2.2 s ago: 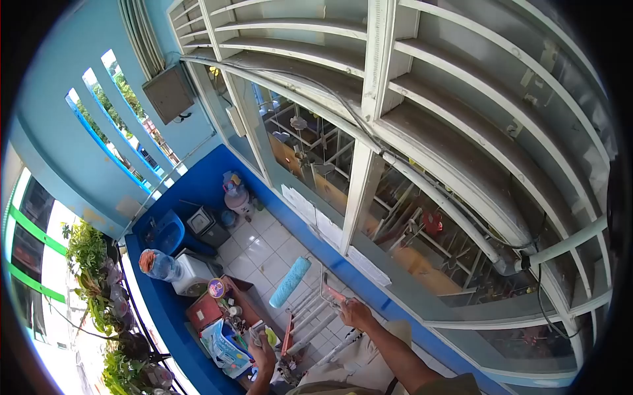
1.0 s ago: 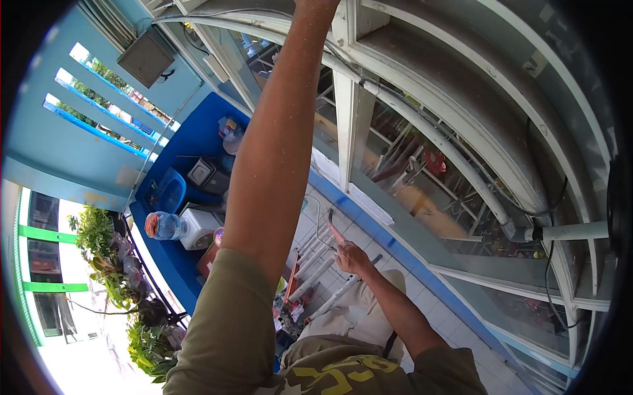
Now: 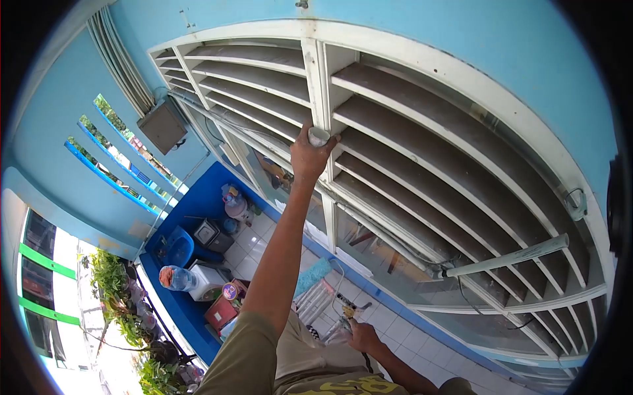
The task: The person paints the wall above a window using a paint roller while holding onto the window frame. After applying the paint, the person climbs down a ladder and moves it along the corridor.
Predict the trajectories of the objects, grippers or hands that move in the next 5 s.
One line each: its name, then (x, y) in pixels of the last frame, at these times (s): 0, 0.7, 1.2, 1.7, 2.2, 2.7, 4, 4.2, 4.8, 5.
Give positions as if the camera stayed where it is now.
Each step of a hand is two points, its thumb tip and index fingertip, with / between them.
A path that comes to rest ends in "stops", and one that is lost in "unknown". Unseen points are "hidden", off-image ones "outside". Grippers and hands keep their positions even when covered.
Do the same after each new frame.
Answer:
blue paint roller: (314, 275) (358, 263) (406, 230) (441, 157) (406, 79) (479, 9) outside hidden hidden hidden
small folded whitish rag: (318, 136) (310, 133) (307, 106) (311, 108) (310, 113) stops
left hand: (338, 137)/(318, 132) (331, 137)/(310, 123) (333, 109)/(299, 94) (331, 114)/(312, 102) (333, 113)/(310, 102) (336, 114)/(311, 100) (331, 114)/(311, 103) (329, 112)/(308, 100) stops
right hand: (343, 333)/(351, 322) (378, 337)/(383, 329) (396, 330)/(406, 317) (405, 308)/(407, 290) (398, 270)/(400, 253) (460, 290)/(465, 266) (294, 98)/(306, 95) (287, 67)/(299, 71) unknown

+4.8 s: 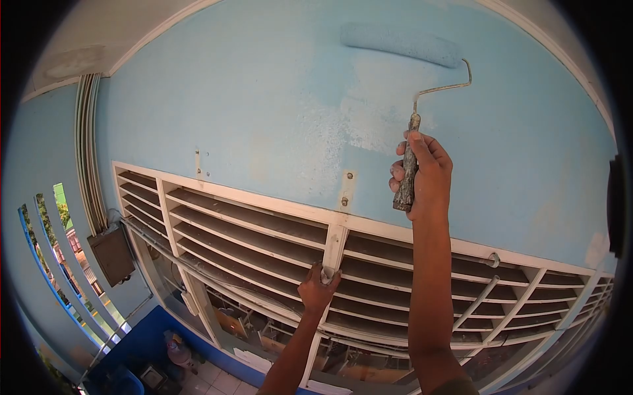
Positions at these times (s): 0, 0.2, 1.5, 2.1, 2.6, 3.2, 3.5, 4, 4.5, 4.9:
blue paint roller: (402, 43) (405, 19) (375, 166) (370, 25) outside (338, 132) (334, 98) (328, 47) (319, 131) (319, 31)
small folded whitish rag: (326, 275) (327, 275) (332, 262) stops
right hand: (414, 132)/(408, 140) (417, 99)/(408, 104) (367, 279)/(361, 269) (372, 106)/(365, 109) (364, 64)/(359, 69) (335, 242)/(325, 244) (336, 206)/(327, 210) (326, 136)/(319, 143) (314, 236)/(304, 240) (314, 112)/(308, 118)

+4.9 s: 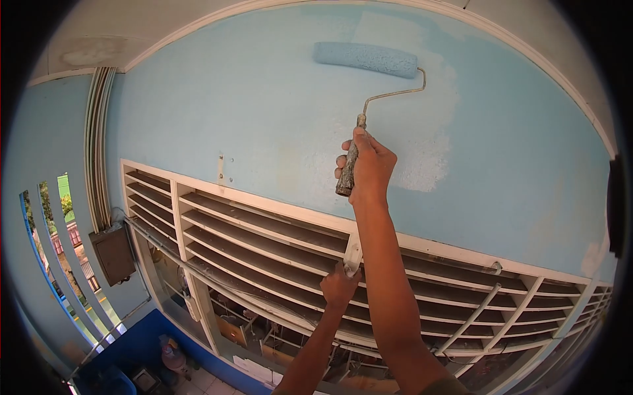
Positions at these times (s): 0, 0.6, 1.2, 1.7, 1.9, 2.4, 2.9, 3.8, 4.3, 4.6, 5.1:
blue paint roller: (366, 58) (360, 121) (396, 129) (478, 184) (467, 180) (402, 171) (470, 199) (405, 188) (442, 201) (448, 203) (436, 201)
right hand: (357, 131)/(349, 135) (395, 212)/(389, 217) (485, 176)/(483, 173) (548, 223)/(546, 215) (541, 219)/(540, 210) (492, 197)/(490, 188) (541, 229)/(540, 220) (492, 210)/(490, 200) (521, 228)/(519, 217) (526, 230)/(524, 219) (515, 228)/(513, 218)

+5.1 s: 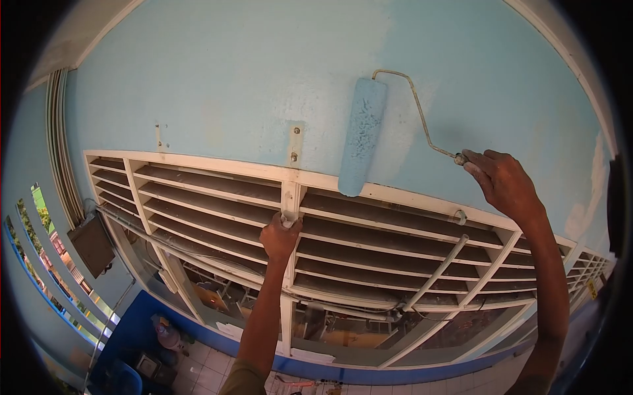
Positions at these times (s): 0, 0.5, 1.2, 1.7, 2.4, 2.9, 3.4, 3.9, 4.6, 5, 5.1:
blue paint roller: (363, 136) (464, 165) (453, 162) (467, 141) (491, 36) (455, 145) (467, 126) (467, 123) (454, 143) (448, 149) (449, 144)
small folded whitish rag: (288, 220) (287, 221) (287, 221) (288, 220) (288, 220) (288, 219) (337, 220) stops
left hand: (300, 220)/(284, 215) (301, 220)/(284, 214) (301, 219)/(285, 216) (303, 220)/(286, 216) (301, 220)/(287, 217) (302, 221)/(287, 217) (354, 213)/(345, 222) stops
right hand: (472, 168)/(469, 156) (541, 205)/(541, 194) (519, 221)/(518, 213) (468, 239)/(463, 235) (496, 123)/(487, 136) (448, 246)/(444, 243) (467, 225)/(451, 236) (463, 220)/(448, 215) (449, 242)/(435, 236) (444, 248)/(430, 241) (446, 244)/(430, 237)

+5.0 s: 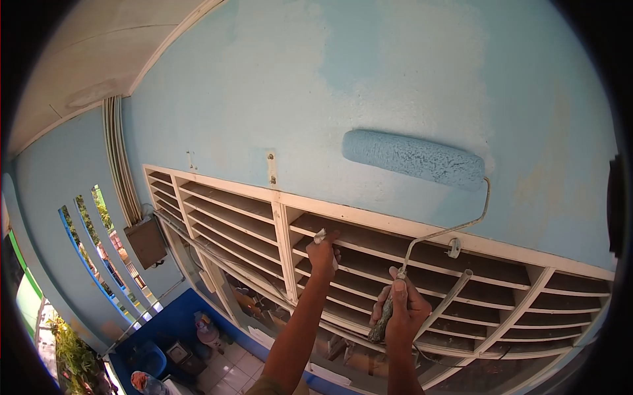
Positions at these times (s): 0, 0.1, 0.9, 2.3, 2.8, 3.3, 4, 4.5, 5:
blue paint roller: (414, 158) (414, 151) (411, 158) outside (399, 19) (396, 27) (396, 30) (394, 32) (379, 41)
small folded whitish rag: (319, 236) (319, 236) (302, 230) (303, 232) (302, 232) (326, 237) (333, 231) (339, 235) (335, 239)
left hand: (337, 232)/(331, 237) (337, 232)/(330, 237) (317, 226)/(311, 234) (319, 229)/(314, 225) (317, 227)/(312, 227) (343, 231)/(339, 238) (343, 226)/(343, 228) (306, 217)/(340, 214) (309, 218)/(344, 223)
right hand: (400, 283)/(390, 272) (401, 279)/(391, 268) (392, 278)/(384, 270) (424, 62)/(418, 89) (414, 95)/(407, 113) (412, 107)/(405, 125) (411, 111)/(406, 129) (405, 107)/(400, 126) (375, 123)/(374, 135)

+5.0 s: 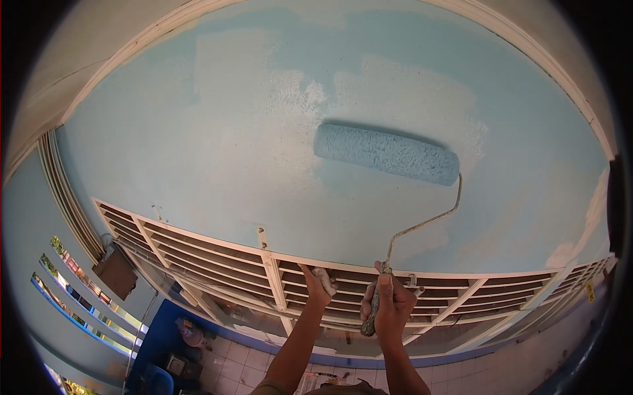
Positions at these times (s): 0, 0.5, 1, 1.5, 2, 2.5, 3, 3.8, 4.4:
blue paint roller: (387, 153) (380, 120) (346, 207) (337, 137) (335, 123) (292, 198) (151, 216) (124, 110) (128, 109)
small folded whitish rag: (322, 277) (304, 274) (305, 273) (304, 273) (305, 272) (305, 271) (307, 269) (307, 269) (233, 261)
left hand: (298, 264)/(326, 261) (315, 266)/(312, 273) (312, 268)/(315, 269) (315, 265)/(314, 272) (315, 264)/(314, 272) (316, 265)/(315, 271) (316, 262)/(317, 271) (316, 265)/(314, 274) (238, 254)/(238, 265)
right hand: (386, 277)/(377, 264) (383, 257)/(372, 244) (343, 310)/(336, 302) (339, 264)/(332, 254) (358, 252)/(350, 244) (359, 332)/(361, 326) (281, 261)/(253, 234) (198, 112)/(179, 95) (198, 109)/(186, 92)

